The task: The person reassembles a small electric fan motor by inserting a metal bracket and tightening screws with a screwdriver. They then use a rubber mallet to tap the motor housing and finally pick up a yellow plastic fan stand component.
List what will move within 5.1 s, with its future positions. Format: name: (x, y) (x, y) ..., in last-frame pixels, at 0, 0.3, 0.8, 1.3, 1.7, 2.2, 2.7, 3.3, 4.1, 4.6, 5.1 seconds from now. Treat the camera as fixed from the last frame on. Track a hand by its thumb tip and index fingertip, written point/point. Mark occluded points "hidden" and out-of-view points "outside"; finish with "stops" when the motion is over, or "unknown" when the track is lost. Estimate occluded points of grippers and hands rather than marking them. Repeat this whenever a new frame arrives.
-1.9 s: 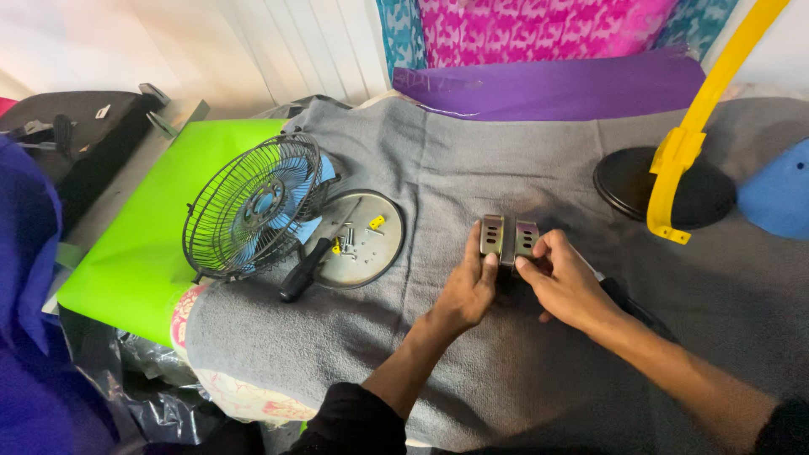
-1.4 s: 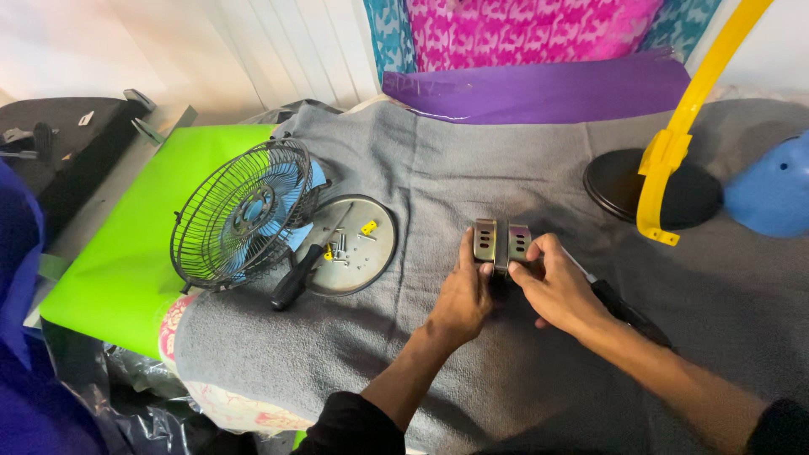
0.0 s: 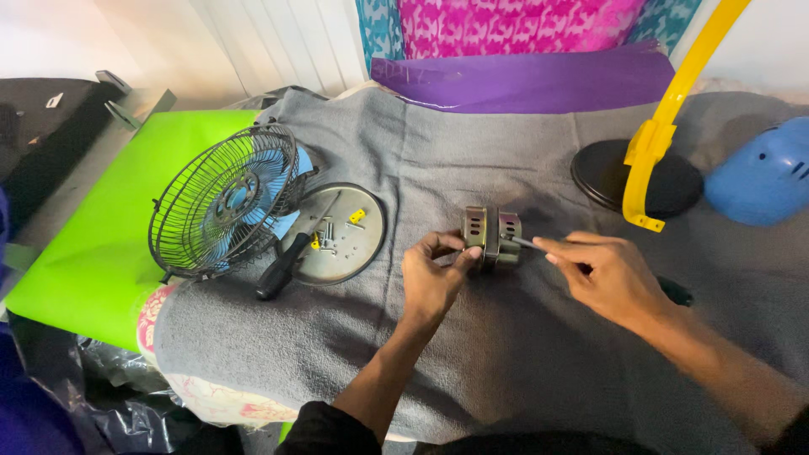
metal fan motor: (490, 238) (492, 236) (492, 237) (493, 238) (493, 239) (492, 234) (505, 245) (499, 240) (497, 223) stops
black-handled screwdriver: (607, 269) (607, 269) (604, 259) (604, 268) (604, 275) (609, 278) (597, 292) (606, 271) (606, 278) stops
left hand: (478, 250)/(467, 247) (481, 250)/(463, 219) (482, 251)/(464, 220) (473, 250)/(459, 217) (479, 250)/(467, 216) (474, 236)/(460, 213) (483, 245)/(478, 212) (479, 216)/(467, 212) (486, 248)/(485, 194) (480, 250)/(477, 202) (435, 243)/(429, 237)
right hand: (552, 263)/(537, 243) (544, 276)/(533, 258) (541, 267)/(535, 255) (537, 268)/(530, 258) (526, 267)/(523, 271) (528, 267)/(524, 262) (526, 282)/(525, 296) (550, 289)/(546, 273) (528, 237)/(524, 220) (522, 246)/(523, 227) (507, 251)/(512, 255)

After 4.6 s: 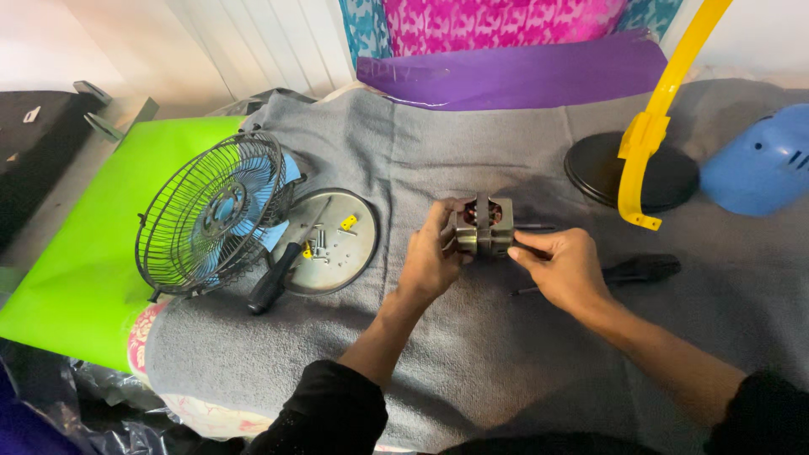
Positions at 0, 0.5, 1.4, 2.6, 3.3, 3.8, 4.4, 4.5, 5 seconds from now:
long silver bolt: hidden (410, 247) (382, 225) (469, 241) (507, 246) (504, 245) (507, 245) (504, 245) (496, 245)
left hand: (469, 256)/(464, 208) (424, 250)/(418, 244) (381, 230)/(385, 236) (321, 264)/(323, 258) (421, 239)/(423, 230) (467, 245)/(469, 233) (473, 247)/(472, 236) stops
right hand: (511, 250)/(512, 230) (496, 256)/(502, 260) (416, 268)/(414, 255) (474, 257)/(469, 242) (521, 255)/(524, 243) (511, 247)/(516, 231) (518, 246)/(523, 234) (516, 247)/(519, 236) (509, 247)/(512, 229)

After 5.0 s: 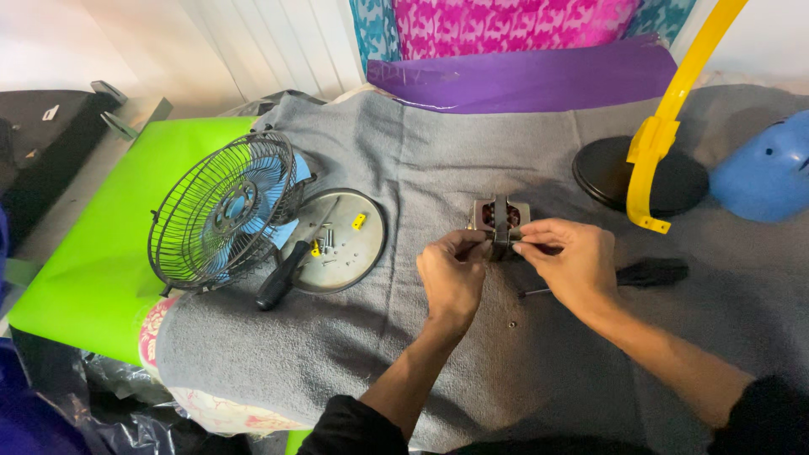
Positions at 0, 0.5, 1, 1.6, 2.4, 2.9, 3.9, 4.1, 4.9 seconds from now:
left hand: (486, 242)/(484, 236) (483, 245)/(485, 236) (466, 244)/(468, 235) (480, 244)/(476, 233) (486, 243)/(482, 238) stops
right hand: (520, 244)/(524, 227) (515, 243)/(521, 231) (511, 248)/(517, 245) (510, 248)/(510, 244) stops

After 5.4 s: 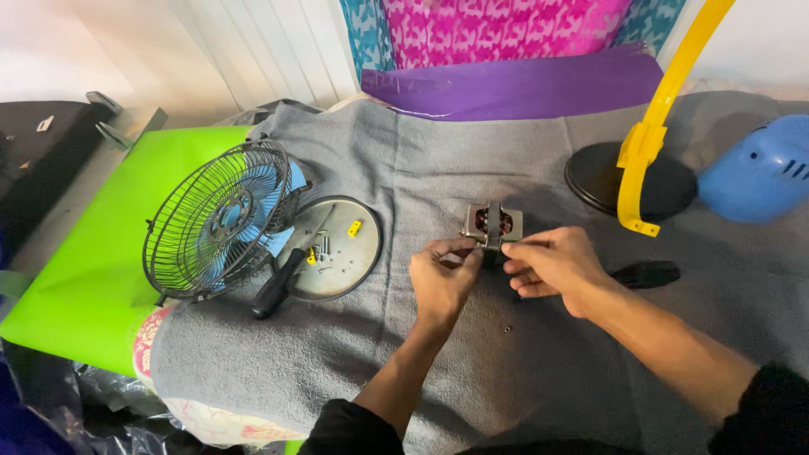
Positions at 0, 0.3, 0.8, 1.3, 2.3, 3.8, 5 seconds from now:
left hand: (477, 248)/(474, 242) (477, 241)/(477, 248) (477, 249)/(474, 242) (480, 241)/(470, 243) (477, 246)/(471, 247) (480, 239)/(470, 227) (484, 248)/(467, 220)

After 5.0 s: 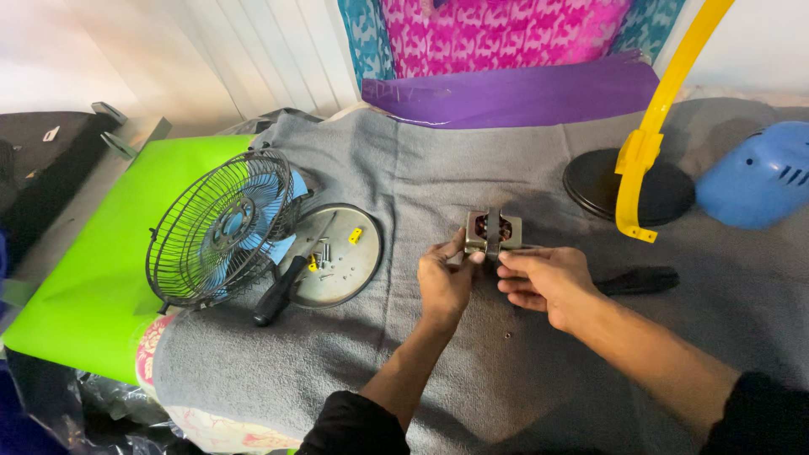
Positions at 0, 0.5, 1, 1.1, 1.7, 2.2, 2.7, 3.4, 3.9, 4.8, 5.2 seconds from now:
right hand: (505, 258)/(507, 261) (502, 260)/(506, 253) (504, 254)/(505, 261) (506, 257)/(508, 260) (502, 253)/(509, 238) (501, 260)/(504, 239) stops

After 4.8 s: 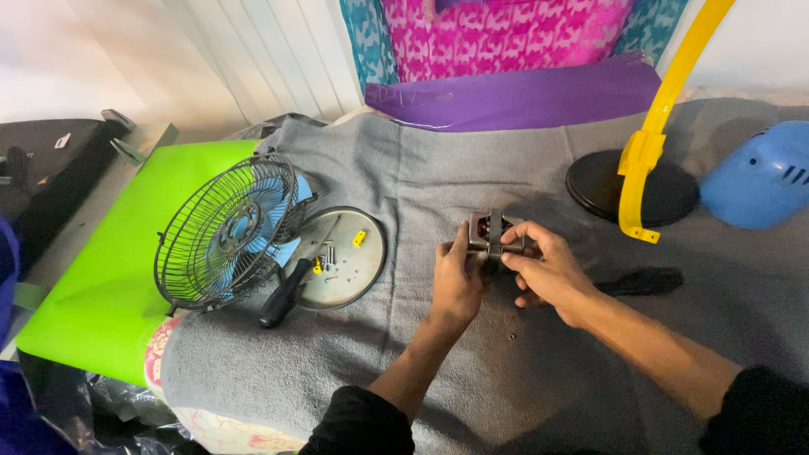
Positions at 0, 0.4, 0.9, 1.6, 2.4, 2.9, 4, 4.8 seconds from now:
left hand: (478, 257)/(463, 223) (477, 261)/(463, 222) (478, 256)/(464, 224) (476, 236)/(461, 223) (462, 225)/(470, 236) (482, 248)/(464, 216) (474, 255)/(458, 218) (481, 248)/(473, 253)
right hand: (504, 259)/(503, 246) (506, 256)/(502, 246) (502, 257)/(501, 245) (505, 258)/(505, 242) (504, 262)/(514, 231) (503, 256)/(511, 237) (527, 260)/(530, 225) (536, 270)/(529, 253)

